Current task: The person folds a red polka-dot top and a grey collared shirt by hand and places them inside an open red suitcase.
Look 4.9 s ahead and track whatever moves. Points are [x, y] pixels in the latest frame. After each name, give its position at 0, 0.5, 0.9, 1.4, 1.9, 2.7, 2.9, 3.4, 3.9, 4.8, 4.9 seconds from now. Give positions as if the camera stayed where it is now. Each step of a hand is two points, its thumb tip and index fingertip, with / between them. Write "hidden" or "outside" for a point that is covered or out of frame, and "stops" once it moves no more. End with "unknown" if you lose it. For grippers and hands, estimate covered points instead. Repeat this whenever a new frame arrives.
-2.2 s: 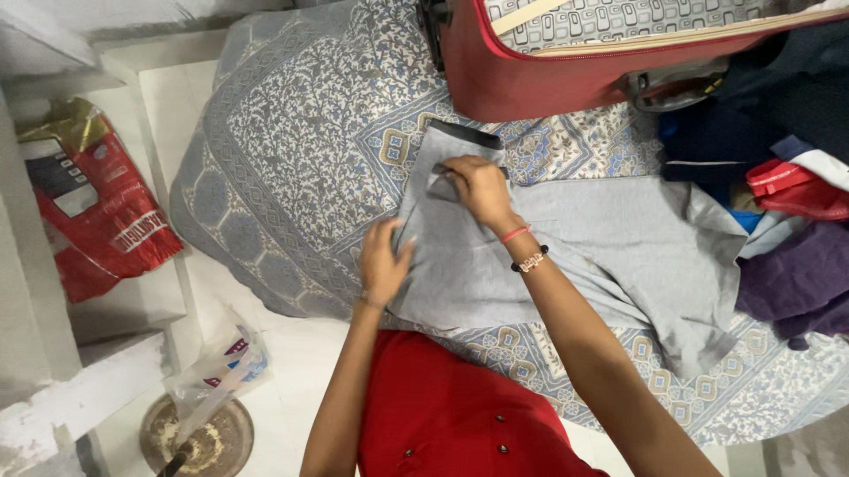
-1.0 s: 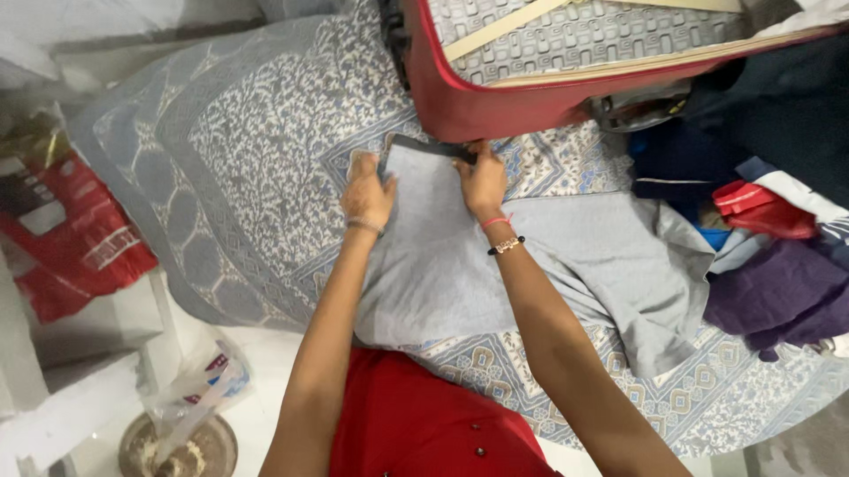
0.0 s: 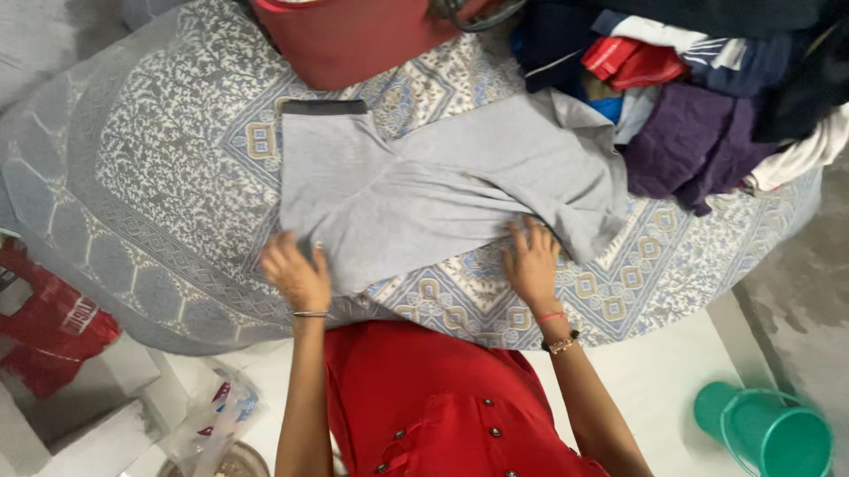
grey collared shirt: [448, 188] [431, 178] [458, 192] [433, 188] [459, 204] [468, 265] [469, 261] [458, 260] [449, 249] [456, 248] [459, 240]
left hand: [323, 246]/[298, 236] [436, 259]/[420, 220] [446, 264]/[429, 226] [395, 270]/[390, 270] [356, 293]/[349, 293] [517, 254]/[520, 238] [553, 234]/[558, 218] [477, 229]/[484, 215] [382, 219]/[380, 201] [396, 204]/[391, 186] [433, 222]/[430, 202]
right hand: [505, 250]/[512, 222] [592, 192]/[587, 183] [627, 110]/[634, 92] [613, 189]/[613, 187] [641, 218]/[659, 203] [612, 243]/[608, 230] [603, 257]/[598, 247] [579, 241]/[591, 216] [605, 197]/[599, 179] [613, 178]/[635, 158] [623, 199]/[641, 181]

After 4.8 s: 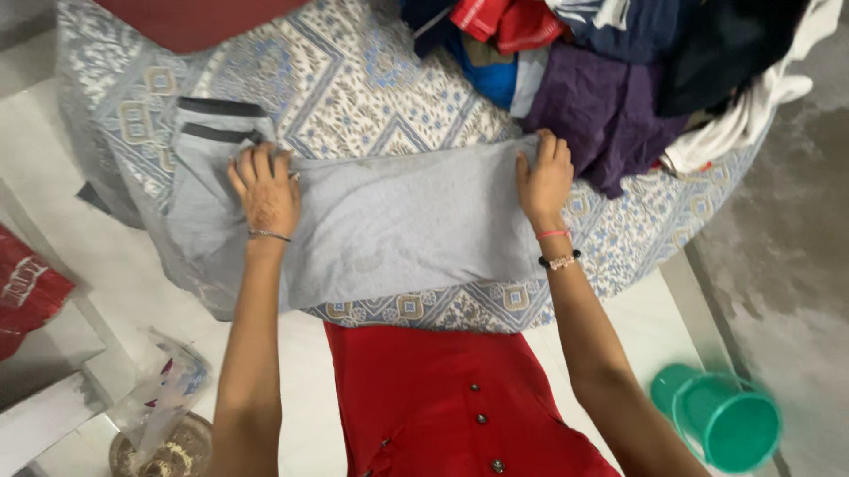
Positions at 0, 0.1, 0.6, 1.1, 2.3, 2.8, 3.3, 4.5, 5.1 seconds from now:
grey collared shirt: [358, 228] [357, 219] [357, 230] [367, 223] [388, 226] [374, 226] [364, 224] [366, 224] [376, 203]
left hand: [299, 182]/[292, 164] [334, 201]/[329, 181] [443, 300]/[448, 259] [436, 294]/[427, 250] [230, 200]/[216, 191] [208, 183]/[200, 182] [237, 239]/[231, 236] [205, 239]/[196, 233] [202, 213]/[233, 203]
right hand: [524, 158]/[543, 137] [533, 180]/[548, 161] [540, 275]/[548, 271] [535, 260]/[553, 243] [287, 142]/[309, 150] [300, 123]/[305, 106] [252, 177]/[243, 139] [283, 214]/[283, 188] [262, 116]/[258, 78]

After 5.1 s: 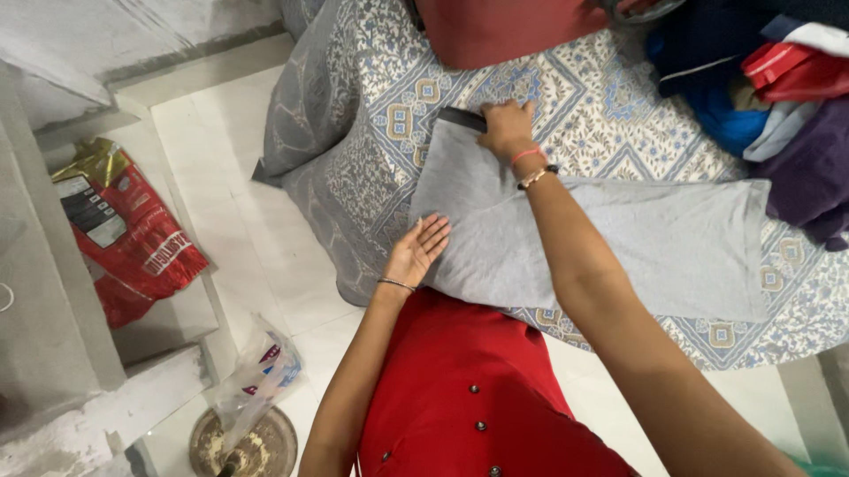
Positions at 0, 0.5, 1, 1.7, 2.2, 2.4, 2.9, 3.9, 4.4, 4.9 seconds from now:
grey collared shirt: [584, 238] [584, 259] [582, 257] [585, 262] [592, 263] [600, 263] [625, 271] [649, 262] [668, 255] [677, 266]
left hand: [419, 222]/[437, 217] [395, 223]/[434, 227] [417, 230]/[412, 224] [419, 282]/[404, 276] [417, 276]/[404, 244] [441, 268]/[430, 227] [533, 158]/[542, 197] [578, 223]/[575, 211] [576, 323]/[573, 299] [572, 333]/[573, 317]
right hand: [481, 143]/[485, 110] [492, 283]/[481, 271] [475, 298]/[478, 274] [465, 298]/[458, 263] [452, 340]/[456, 269] [448, 321]/[454, 252] [511, 318]/[518, 273] [726, 294]/[718, 281] [737, 303]/[740, 305] [770, 326]/[780, 325]

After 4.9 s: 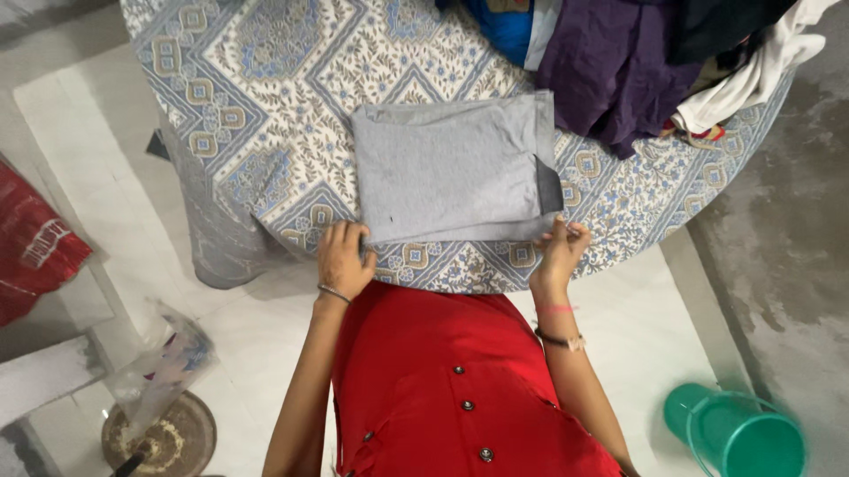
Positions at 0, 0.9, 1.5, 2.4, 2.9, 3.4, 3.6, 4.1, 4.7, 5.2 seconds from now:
grey collared shirt: [455, 170] [449, 169] [450, 173] [450, 170] [453, 168] [459, 173] [453, 177] [445, 168] [450, 160] [360, 120]
left hand: [367, 245]/[364, 230] [422, 203]/[413, 163] [369, 132]/[363, 117] [369, 250]/[403, 213] [368, 244]/[391, 214] [434, 204]/[423, 167] [418, 207]/[400, 167] [370, 210]/[340, 172] [351, 179]/[344, 146] [281, 171]/[256, 137]
right hand: [547, 217]/[559, 216] [495, 121]/[507, 107] [509, 133]/[522, 124] [531, 197]/[551, 176] [534, 203]/[558, 178] [457, 196]/[467, 158] [480, 193]/[497, 158] [527, 190]/[544, 189] [553, 151]/[546, 134] [465, 110]/[461, 90]

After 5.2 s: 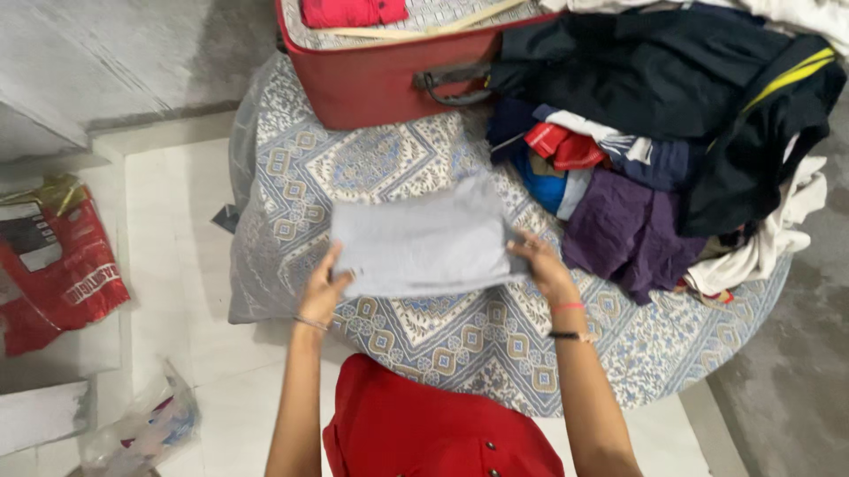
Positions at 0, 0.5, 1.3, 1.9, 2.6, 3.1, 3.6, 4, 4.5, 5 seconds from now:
grey collared shirt: [424, 242] [420, 254] [424, 261] [430, 266] [434, 257] [456, 237] [454, 253] [462, 260] stops
left hand: [353, 273]/[339, 243] [354, 300]/[340, 272] [392, 257]/[369, 232] [382, 275]/[356, 249] [390, 293]/[370, 245] [470, 277]/[464, 225] [464, 294]/[477, 269] [457, 311]/[460, 278] [463, 315]/[464, 280] [460, 310]/[459, 275]
right hand: [512, 249]/[510, 231] [502, 262]/[514, 234] [425, 245]/[441, 221] [431, 264]/[443, 234] [419, 280]/[421, 255] [463, 279]/[471, 245] [481, 277]/[482, 260] [499, 280]/[505, 266] [510, 282]/[517, 272] [499, 272]/[503, 274]

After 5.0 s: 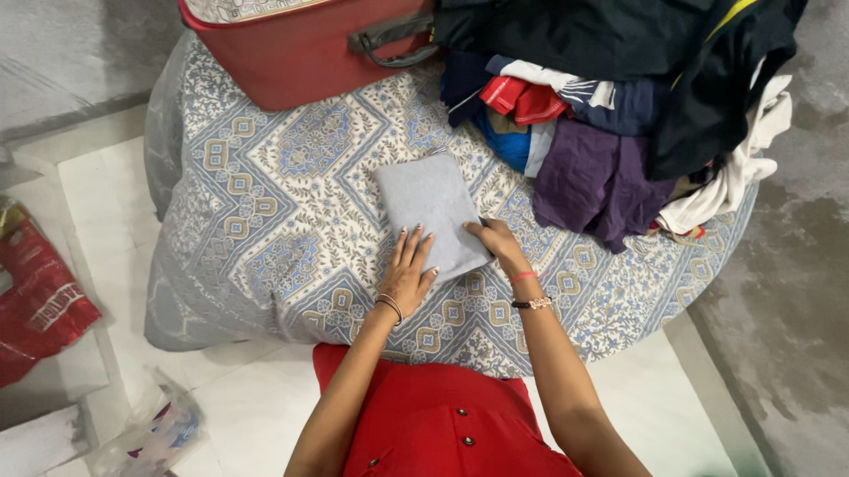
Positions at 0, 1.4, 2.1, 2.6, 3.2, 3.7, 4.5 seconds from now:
grey collared shirt: [431, 215] [422, 235] [426, 226] [427, 233] stops
left hand: [434, 268]/[428, 233] [344, 270]/[357, 266] [370, 262]/[354, 250] [357, 265]/[351, 253] [366, 259]/[361, 258] [375, 239]/[359, 220] [404, 245]/[367, 221]
right hand: [469, 225]/[474, 226] [446, 293]/[430, 267] [469, 266]/[471, 254] [481, 274]/[478, 272] [485, 261]/[488, 265] [468, 236]/[490, 212] [451, 237]/[475, 213]

